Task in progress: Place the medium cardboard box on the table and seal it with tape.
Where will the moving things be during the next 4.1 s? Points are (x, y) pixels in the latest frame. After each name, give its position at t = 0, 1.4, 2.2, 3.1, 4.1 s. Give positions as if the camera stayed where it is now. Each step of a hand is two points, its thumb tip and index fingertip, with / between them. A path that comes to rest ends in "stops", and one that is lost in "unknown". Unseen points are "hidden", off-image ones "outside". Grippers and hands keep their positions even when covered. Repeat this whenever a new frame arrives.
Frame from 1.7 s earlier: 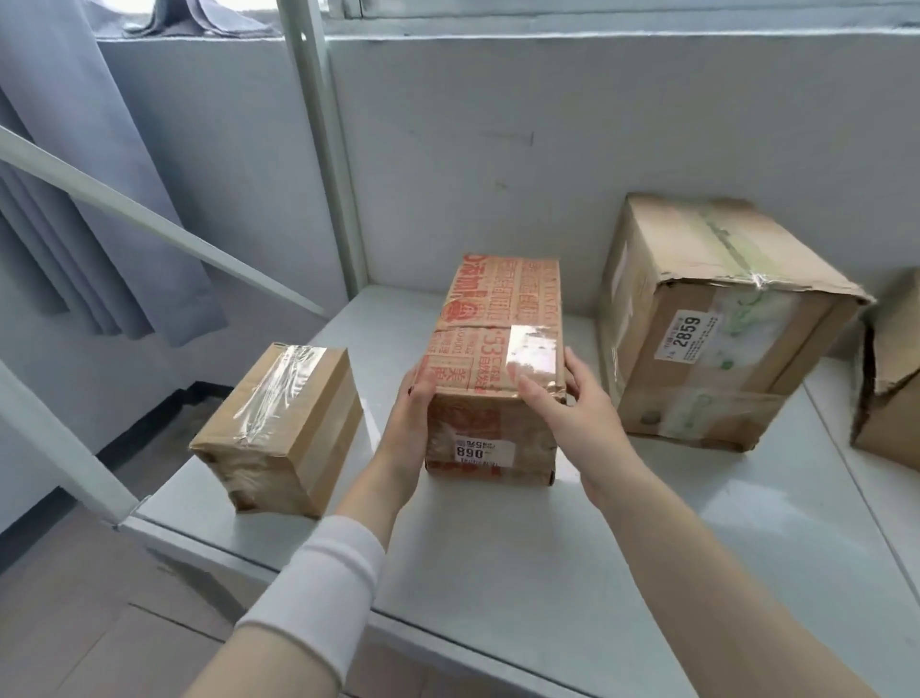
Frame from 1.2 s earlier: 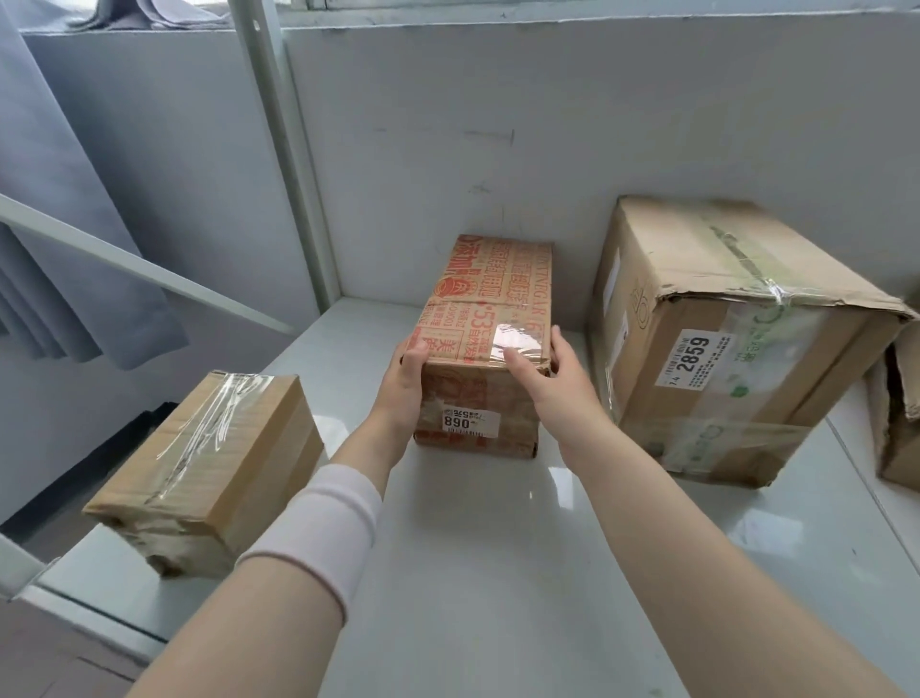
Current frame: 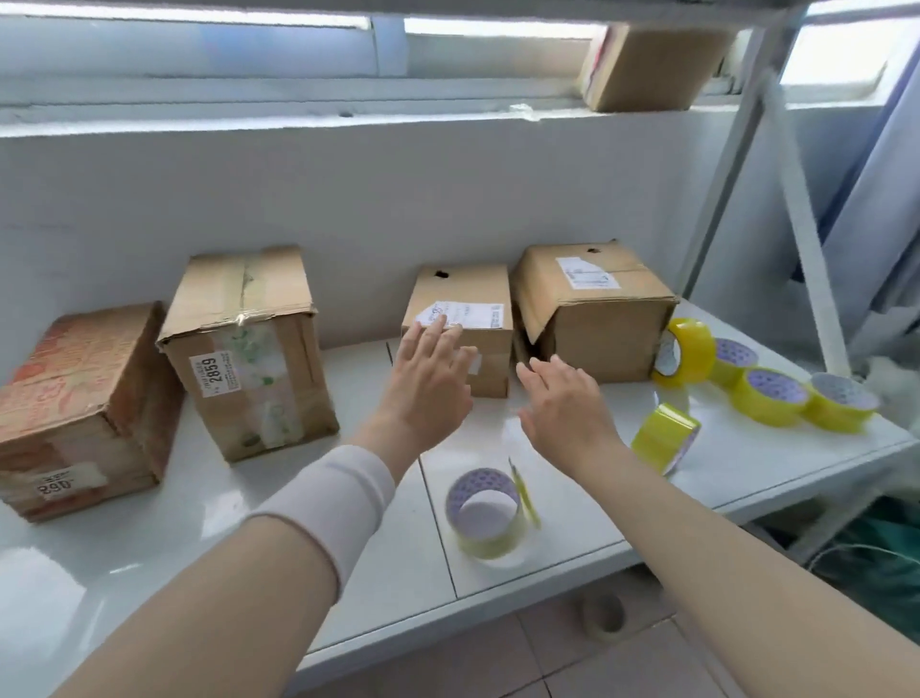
medium cardboard box with hole and white label: (463, 324) (426, 326) (302, 580) (303, 556) (344, 542)
left hand: (445, 413)/(451, 374) (359, 329)/(355, 319) (199, 613)/(205, 590) (200, 604)/(199, 586) (246, 461)/(247, 464)
right hand: (517, 420)/(524, 366) (491, 337)/(493, 343) (376, 601)/(389, 555) (364, 421)/(392, 378) (290, 417)/(337, 389)

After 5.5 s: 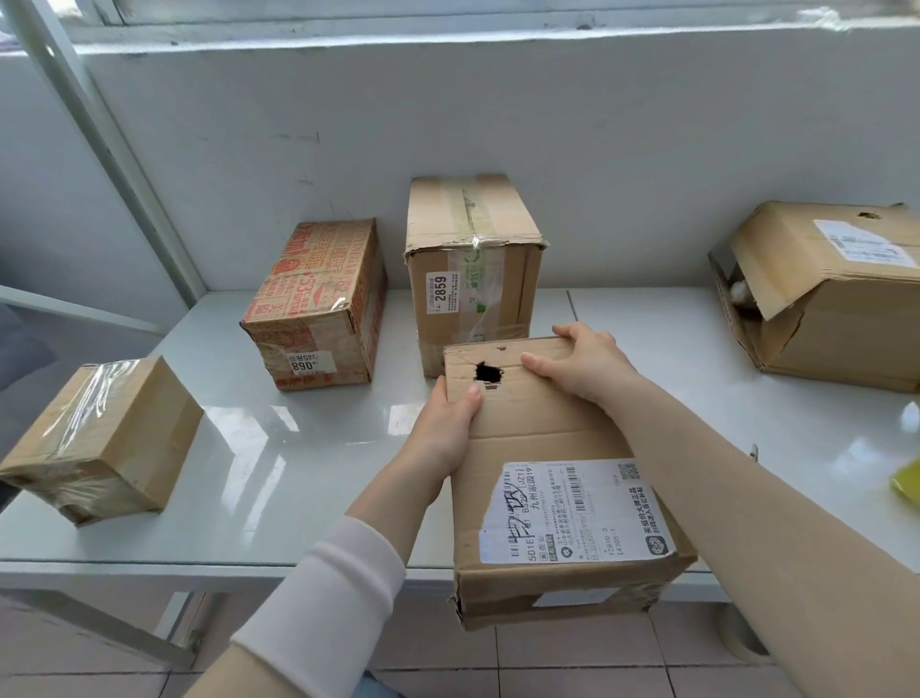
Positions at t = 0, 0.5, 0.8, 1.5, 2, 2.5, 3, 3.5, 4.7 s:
yellow tape roll: (908, 485) (908, 485) (908, 485) outside (767, 349) (568, 391) (535, 375) (521, 390) (550, 361)
left hand: (480, 382)/(477, 377) (668, 358)/(657, 311) outside outside (781, 283)/(776, 321) (547, 338)/(565, 337) (531, 347)/(501, 336) (515, 304)/(499, 320) (515, 263)/(510, 286)
right hand: (521, 350)/(554, 322) (791, 399)/(808, 356) outside outside (853, 362)/(865, 363) (629, 334)/(587, 337) (543, 410)/(551, 392) (533, 433)/(548, 454) (566, 444)/(569, 453)

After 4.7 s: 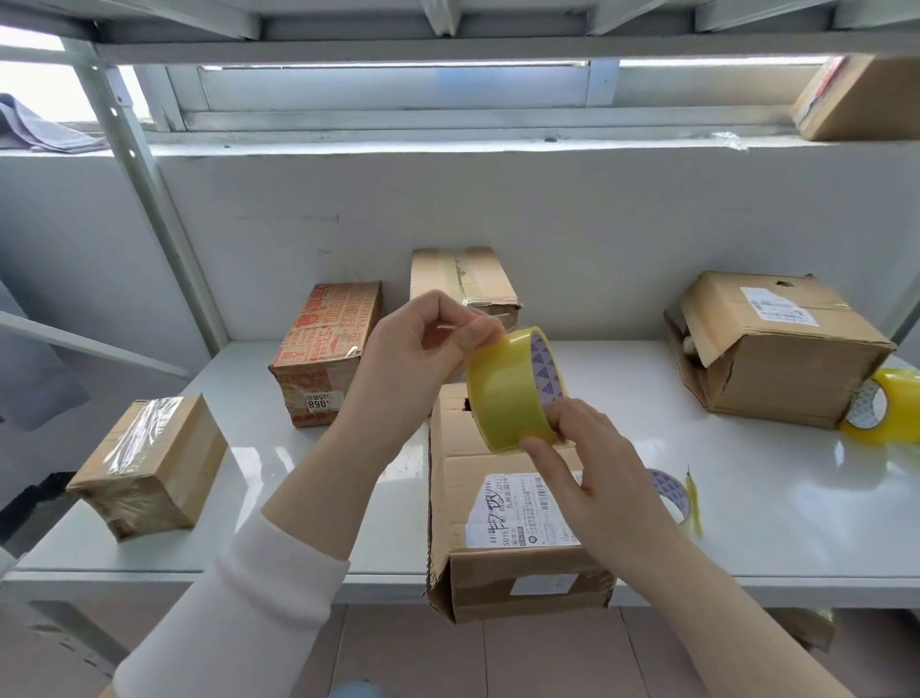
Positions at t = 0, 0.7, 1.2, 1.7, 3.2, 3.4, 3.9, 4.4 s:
yellow tape roll: (515, 389) (549, 456) (572, 455) (535, 459) (508, 504) (523, 501) (509, 453) (501, 452)
left hand: (486, 322)/(483, 336) (471, 341)/(491, 359) (502, 388)/(528, 349) (497, 371)/(495, 369) (464, 276)/(464, 274) (474, 301)/(473, 300) (480, 357)/(477, 357) (479, 381)/(481, 380)
right hand: (518, 435)/(522, 443) (599, 410)/(581, 455) (590, 372)/(565, 413) (560, 393)/(513, 425) (517, 467)/(493, 497) (500, 476)/(491, 469) (484, 398)/(471, 432) (474, 399)/(464, 436)

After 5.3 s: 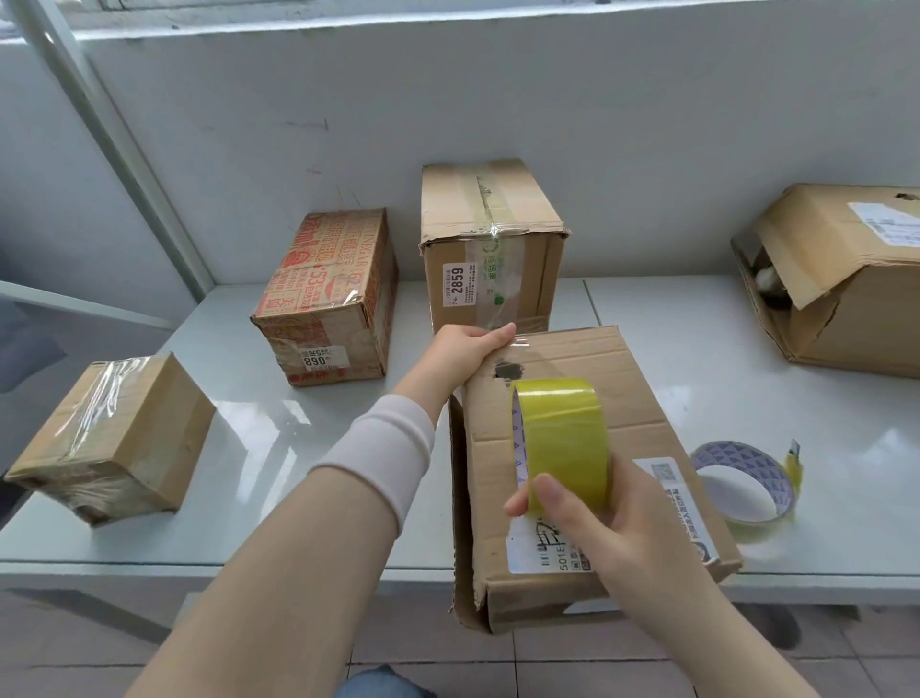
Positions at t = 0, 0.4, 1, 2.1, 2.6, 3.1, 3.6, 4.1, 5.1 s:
medium cardboard box with hole and white label: (575, 472) (574, 473) (573, 469) (570, 422) (564, 417) stops
yellow tape roll: (561, 448) (581, 528) outside (570, 589) (570, 565) stops
pale clear tape roll: (740, 491) (740, 491) (740, 491) (740, 491) (759, 501) (734, 474) (756, 524) (765, 526) (776, 533)
yellow utility knife: (793, 472) (793, 472) (793, 472) (793, 472) (793, 472) (801, 467) (823, 471) (832, 465) (830, 455)
left hand: (515, 323)/(507, 342) (515, 322)/(503, 337) (515, 323)/(499, 337) (595, 439)/(583, 368) (825, 502)/(807, 478) (807, 492)/(788, 465) (809, 475)/(821, 473) (817, 480)/(824, 485) (840, 477)/(840, 487)
right hand: (515, 464)/(507, 487) (569, 587)/(538, 519) (581, 658)/(580, 681) (549, 532)/(550, 555) (829, 530)/(833, 513) (785, 492)/(799, 477) (814, 469)/(809, 447) (813, 461)/(826, 468) (827, 450)/(831, 490)

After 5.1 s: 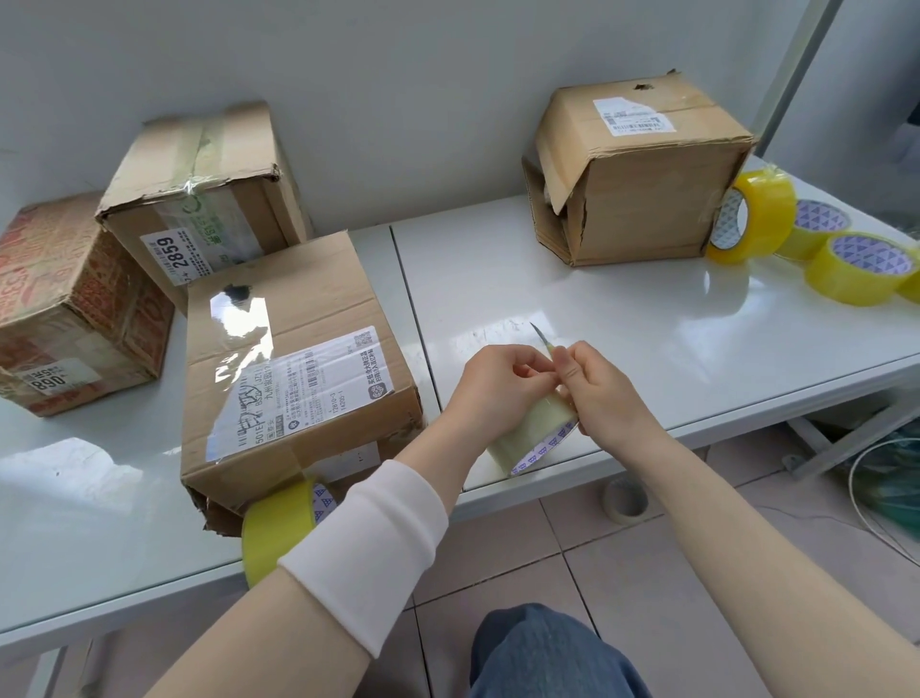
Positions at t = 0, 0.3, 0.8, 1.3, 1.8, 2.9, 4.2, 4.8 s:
yellow tape roll: (286, 533) (286, 533) (286, 533) (286, 533) (286, 533) (302, 557) (315, 559) (295, 603)
pale clear tape roll: (533, 432) (541, 431) (529, 427) (525, 425) (523, 379) (489, 377) stops
yellow utility knife: (552, 350) (573, 366) (556, 348) (551, 334) (637, 304) (353, 438) (284, 467) (388, 459)
left hand: (560, 367)/(562, 376) (567, 376)/(567, 384) (546, 356)/(546, 368) (544, 355)/(544, 367) (521, 362)/(530, 357) (268, 512)/(223, 521) (263, 497)/(286, 496) (262, 539)/(277, 542)
right hand: (551, 345)/(561, 381) (590, 344)/(577, 374) (562, 355)/(571, 367) (572, 339)/(543, 363) (637, 319)/(639, 321) (344, 451)/(342, 420) (306, 453)/(295, 449) (399, 465)/(380, 454)

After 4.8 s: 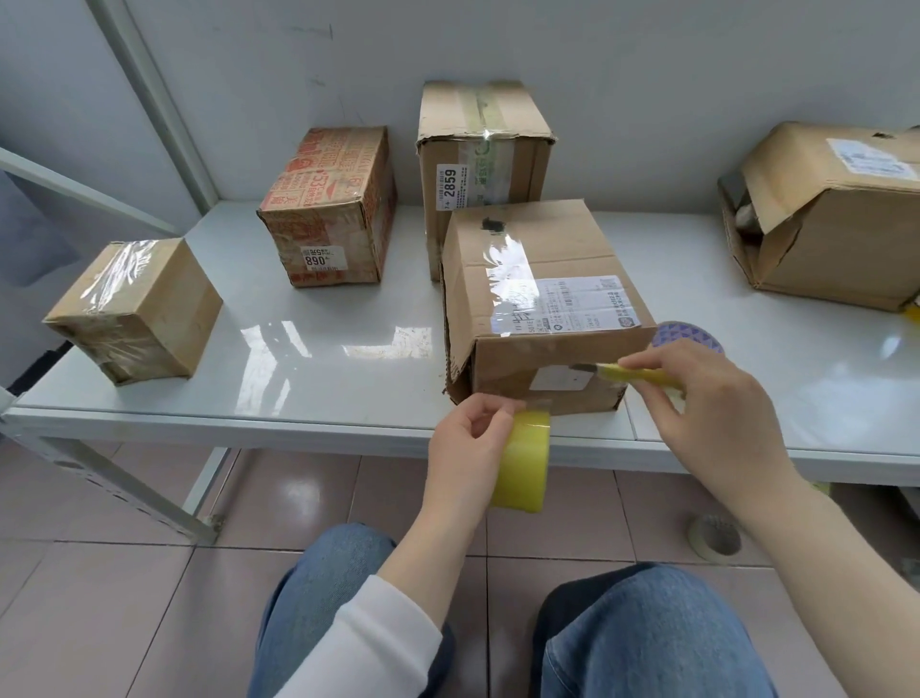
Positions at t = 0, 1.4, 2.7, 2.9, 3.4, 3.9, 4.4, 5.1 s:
yellow tape roll: (520, 461) (478, 459) (408, 338) (428, 318) (542, 283) (557, 269) (582, 237) (562, 291)
yellow utility knife: (628, 374) (485, 355) (652, 385) (646, 393) (698, 407) stops
left hand: (510, 405)/(529, 408) (481, 395)/(491, 396) (390, 279)/(404, 285) (404, 251)/(427, 265) (533, 191)/(548, 209) (554, 192)/(551, 198) (586, 88)/(562, 102) (536, 27)/(523, 39)
right hand: (634, 382)/(626, 368) (487, 355)/(480, 339) (650, 376)/(652, 378) (653, 385)/(655, 386) (631, 319)/(610, 302) (563, 294)/(574, 308) (576, 223)/(566, 250) (576, 207)/(552, 269)

